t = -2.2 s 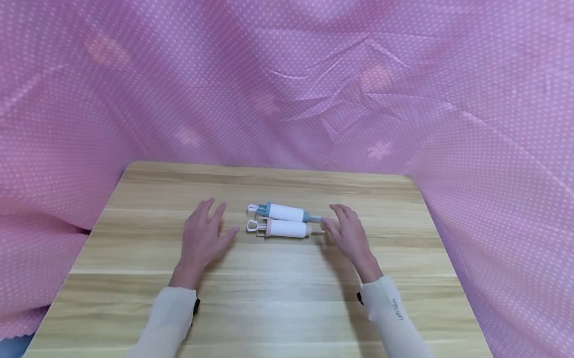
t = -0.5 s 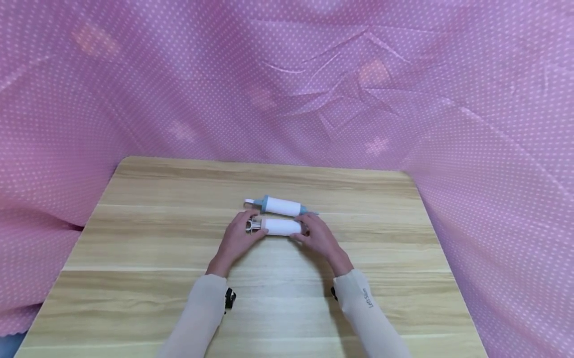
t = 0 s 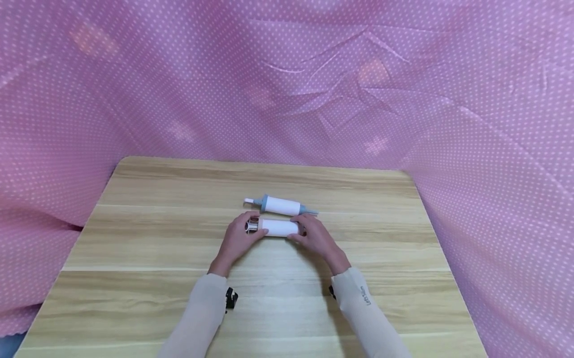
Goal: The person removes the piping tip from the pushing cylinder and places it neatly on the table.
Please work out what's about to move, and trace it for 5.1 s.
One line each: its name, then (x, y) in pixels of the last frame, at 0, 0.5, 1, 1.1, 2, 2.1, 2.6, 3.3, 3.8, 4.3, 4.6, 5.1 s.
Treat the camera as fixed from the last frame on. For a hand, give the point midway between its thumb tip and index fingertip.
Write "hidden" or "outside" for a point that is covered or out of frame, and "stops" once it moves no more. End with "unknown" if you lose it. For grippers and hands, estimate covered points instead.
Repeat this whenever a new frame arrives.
white piping syringe with pink collar: (276, 228) (275, 227) (270, 225) (270, 224) (265, 223) (265, 223) (267, 221) (265, 217) stops
pink screw ring: hidden (301, 228) (298, 227) (298, 226) (294, 224) (295, 223) (297, 222) (296, 217) stops
slender pink piping tip: hidden hidden (310, 227) (310, 226) (306, 224) (307, 223) (309, 222) (308, 217) (308, 215) stops
left hand: (260, 222) (258, 222) (252, 217) (252, 217) (244, 217) (244, 216) (246, 215) (245, 210) stops
right hand: (285, 228) (287, 229) (292, 225) (293, 225) (289, 223) (289, 222) (291, 220) (289, 216) (292, 214) stops

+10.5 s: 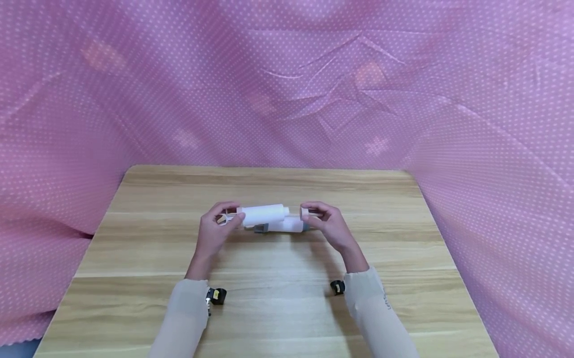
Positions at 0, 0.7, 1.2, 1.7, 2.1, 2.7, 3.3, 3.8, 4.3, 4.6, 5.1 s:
white piping syringe with pink collar: (259, 215) (228, 212) (224, 219) stops
pink screw ring: (305, 214) (307, 216) (309, 219) (309, 219) (308, 218) (309, 218) (307, 214) (304, 209) (298, 210) (293, 208) (287, 212)
left hand: (237, 209) (208, 208) (202, 211) (199, 210) (198, 212) (198, 210) (200, 202) (223, 200) (244, 207) (257, 208) (270, 215)
right hand: (298, 212) (300, 215) (302, 218) (303, 218) (302, 218) (302, 216) (302, 212) (298, 205) (292, 207) (287, 205) (283, 209)

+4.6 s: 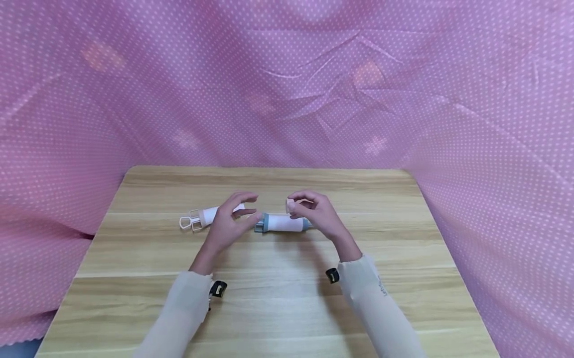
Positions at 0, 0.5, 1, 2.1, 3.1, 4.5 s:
pink screw ring: (291, 206) (285, 209) (278, 213) (276, 214) (273, 208) (277, 208)
slender pink piping tip: hidden hidden hidden hidden (285, 207) (269, 210)
left hand: (255, 205) (268, 212) (269, 215) (270, 215) (268, 210) (269, 208)
right hand: (285, 203) (280, 206) (275, 210) (272, 211) (287, 206) (278, 208)

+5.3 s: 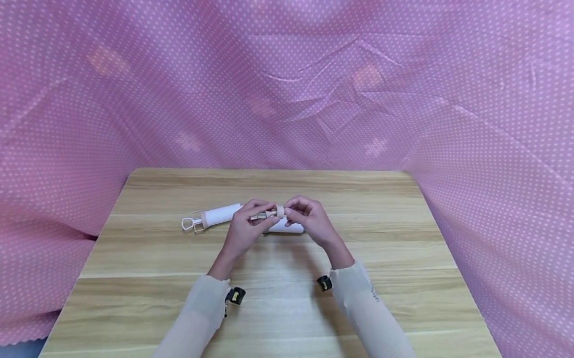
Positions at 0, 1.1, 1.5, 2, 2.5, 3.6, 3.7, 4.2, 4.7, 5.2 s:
pink screw ring: (281, 211) (280, 211) (281, 210) (280, 210) (285, 210) (310, 209) (313, 209) (329, 210) (337, 215) (342, 219)
slender pink piping tip: (272, 213) (270, 213) (271, 212) (270, 212) (271, 212) (236, 207) (233, 210) (221, 218) (219, 223) (216, 224)
left hand: (272, 212) (271, 211) (272, 211) (271, 211) (267, 211) (229, 205) (226, 208) (214, 216) (212, 221) (210, 224)
right hand: (280, 211) (274, 210) (274, 209) (274, 209) (281, 208) (305, 207) (308, 207) (324, 207) (331, 212) (336, 216)

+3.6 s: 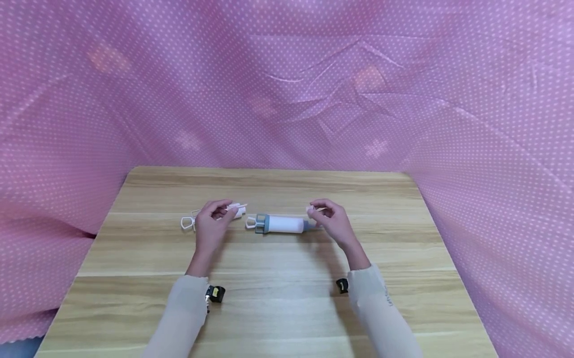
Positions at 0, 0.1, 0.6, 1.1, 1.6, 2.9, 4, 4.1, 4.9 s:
pink screw ring: (310, 210) (314, 210) (330, 211) (337, 216) (342, 219) (346, 224) stops
slender pink piping tip: (237, 207) (234, 210) (221, 218) (220, 223) (216, 224) (214, 231) stops
left hand: (229, 205) (226, 208) (214, 216) (212, 221) (210, 224) (205, 227) (205, 226) (205, 225) (228, 219)
right hand: (305, 208) (309, 208) (324, 208) (331, 213) (336, 216) (338, 223) (339, 221) (340, 219) (320, 211)

